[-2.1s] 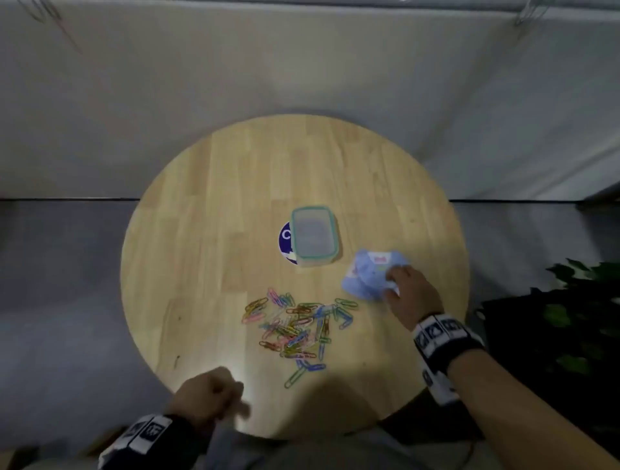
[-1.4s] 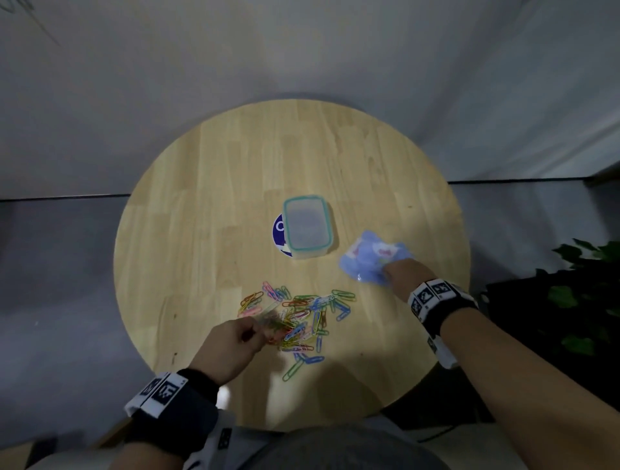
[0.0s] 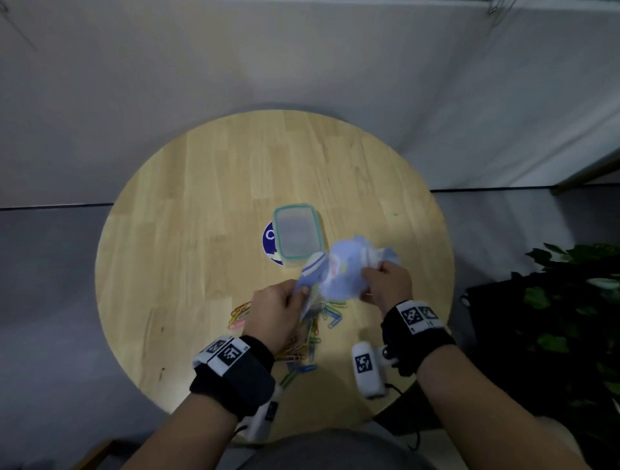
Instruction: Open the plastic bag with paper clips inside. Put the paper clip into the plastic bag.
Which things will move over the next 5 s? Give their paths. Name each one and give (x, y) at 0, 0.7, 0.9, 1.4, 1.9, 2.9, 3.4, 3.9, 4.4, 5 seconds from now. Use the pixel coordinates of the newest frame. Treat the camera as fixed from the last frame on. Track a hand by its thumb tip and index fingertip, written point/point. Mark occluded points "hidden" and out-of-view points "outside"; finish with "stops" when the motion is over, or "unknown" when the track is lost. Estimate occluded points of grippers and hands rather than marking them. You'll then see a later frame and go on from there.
small blue printed plastic bag: (313, 278) (308, 276) (289, 285) (291, 332) (294, 331) (291, 337) (286, 340) (279, 346) (258, 354) (291, 320)
bunch of green and blue paper clips: hidden hidden hidden hidden hidden hidden hidden (309, 312) (304, 317) (307, 286)
left hand: (305, 286)/(300, 305) (310, 311)/(303, 274) (307, 307)/(292, 267) (285, 304)/(278, 316) (280, 290)/(275, 319) (306, 347)/(280, 288) (295, 353)/(279, 323) (288, 365)/(273, 334) (270, 373)/(248, 340) (313, 338)/(282, 305)
right hand: (364, 275)/(370, 282) (314, 284)/(314, 292) (305, 291)/(310, 301) (302, 305)/(310, 293) (300, 301)/(304, 303) (277, 312)/(270, 319) (285, 320)/(279, 328) (319, 316)/(307, 304) (317, 316)/(311, 310) (311, 287)/(319, 286)

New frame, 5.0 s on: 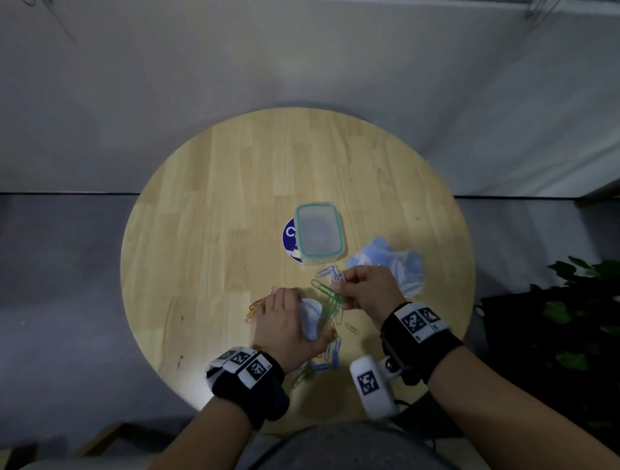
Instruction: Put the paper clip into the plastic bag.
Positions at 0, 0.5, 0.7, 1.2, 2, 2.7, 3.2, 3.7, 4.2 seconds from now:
small blue printed plastic bag: (310, 318) (318, 296) (322, 290) (320, 287) (315, 304) (271, 324) (279, 327) (306, 320) (311, 305)
pile of colored paper clips: (325, 349) (325, 349) (325, 349) (325, 349) (325, 349) (309, 333) (323, 329) stops
bunch of green and blue paper clips: (328, 285) (339, 261) (326, 263) hidden hidden hidden hidden hidden hidden
left hand: (331, 337)/(301, 302) (335, 312)/(305, 277) (340, 302)/(308, 271) (340, 299)/(310, 264) (328, 319)/(306, 276) (287, 342)/(260, 305) (291, 342)/(268, 309) (319, 324)/(300, 298) (330, 321)/(303, 283)
right hand: (332, 285)/(341, 285) (345, 257)/(347, 259) (331, 264)/(333, 268) (326, 285)/(325, 275) (321, 288)/(308, 295) (331, 365)/(320, 305) (336, 322)/(332, 319) (328, 307)/(329, 309) (318, 280)/(315, 285)

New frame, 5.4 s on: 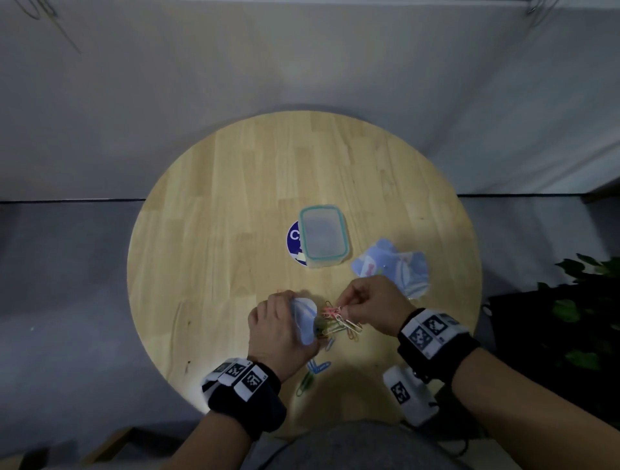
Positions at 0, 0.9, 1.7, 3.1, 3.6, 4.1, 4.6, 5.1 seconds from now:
small blue printed plastic bag: (304, 320) (332, 312) (287, 299) (316, 323) (319, 313) (329, 310) (283, 308) (272, 318)
bunch of red and yellow paper clips: (339, 318) (329, 297) hidden hidden hidden hidden hidden hidden
left hand: (324, 343)/(296, 303) (351, 328)/(323, 285) (311, 317)/(278, 286) (334, 343)/(306, 299) (332, 331)/(307, 293) (342, 325)/(318, 282) (320, 319)/(283, 296) (307, 332)/(263, 298)
right hand: (347, 314)/(340, 309) (333, 286)/(326, 280) (356, 288)/(351, 282) (348, 306)/(349, 314) (347, 304)/(348, 306) (327, 283)/(334, 287) (358, 355)/(351, 321) (356, 348)/(353, 344)

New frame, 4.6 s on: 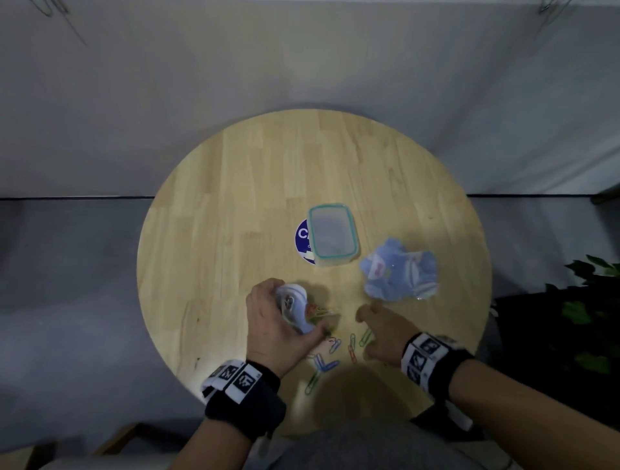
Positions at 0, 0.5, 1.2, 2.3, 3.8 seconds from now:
small blue printed plastic bag: (294, 306) (282, 316) (292, 339) (281, 333) (326, 293)
left hand: (330, 317)/(294, 294) (317, 330)/(273, 295) (333, 353)/(298, 339) (314, 349)/(282, 337) (348, 308)/(310, 273)
right hand: (366, 354)/(359, 320) (365, 347)/(361, 343) (361, 335)/(352, 324) (329, 317)/(326, 313) (348, 306)/(348, 297)

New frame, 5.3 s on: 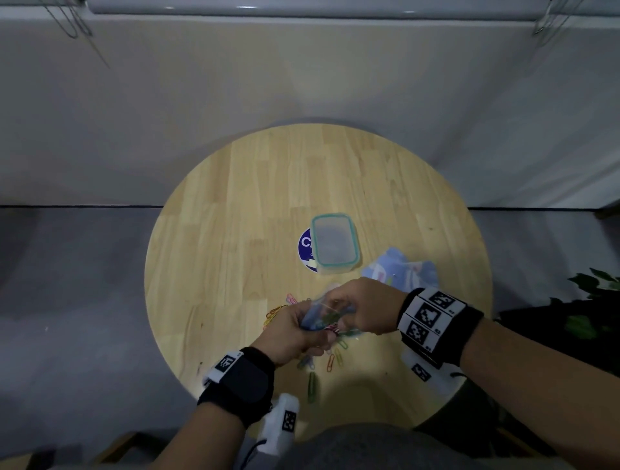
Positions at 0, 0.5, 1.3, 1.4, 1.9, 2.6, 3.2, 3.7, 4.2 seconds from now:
small blue printed plastic bag: (325, 313) (326, 319) (275, 357) (271, 359) (277, 352) (310, 319) (320, 317) (306, 301) (288, 300)
pile of colored paper clips: (325, 349) (325, 349) (300, 324) (293, 325) (328, 352) stops
bunch of yellow and white paper clips: hidden hidden hidden hidden (317, 327) (322, 300) hidden hidden hidden
left hand: (331, 338)/(333, 325) (343, 344)/(339, 328) (295, 376)/(265, 344) (289, 384)/(261, 350) (294, 371)/(265, 338) (329, 340)/(299, 305) (341, 334)/(312, 301) (331, 319)/(301, 284) (322, 314)/(285, 287)
right hand: (343, 326)/(327, 313) (342, 330)/(341, 326) (319, 325)/(328, 291) (309, 344)/(318, 299) (328, 328)/(324, 323) (315, 299)/(322, 299) (333, 307)/(321, 303) (352, 365)/(345, 318) (347, 347)/(344, 337)

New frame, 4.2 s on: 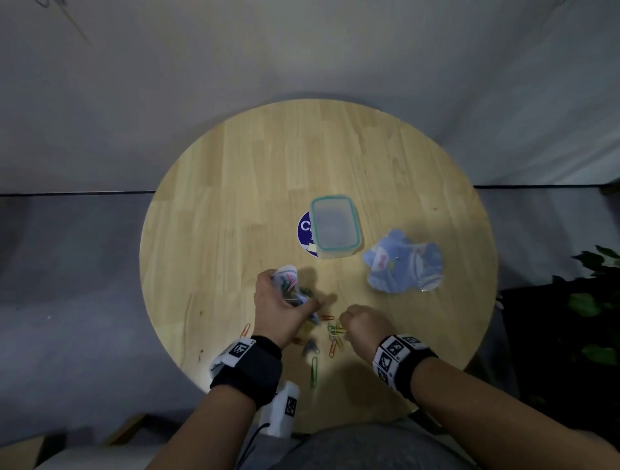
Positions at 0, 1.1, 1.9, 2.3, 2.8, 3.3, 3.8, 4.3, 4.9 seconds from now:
small blue printed plastic bag: (289, 286) (326, 306) (222, 333) (250, 322) (270, 322) (276, 319) (317, 314) (332, 312) (336, 300)
pile of colored paper clips: (320, 334) (320, 334) (278, 299) (291, 322) (312, 318) (354, 341) stops
bunch of orange paper clips: hidden hidden hidden hidden hidden (314, 307) (331, 298) hidden hidden
left hand: (324, 300)/(285, 273) (345, 326)/(315, 288) (246, 349)/(208, 328) (271, 340)/(235, 312) (293, 341)/(257, 310) (299, 341)/(262, 305) (331, 337)/(304, 300) (345, 330)/(319, 291) (355, 320)/(326, 286)
right hand: (349, 331)/(347, 321) (333, 293)/(340, 299) (282, 338)/(249, 326) (312, 295)/(274, 269) (325, 305)/(311, 269) (338, 311)/(327, 305) (343, 295)/(345, 304) (385, 330)/(372, 314) (341, 279)/(338, 274)

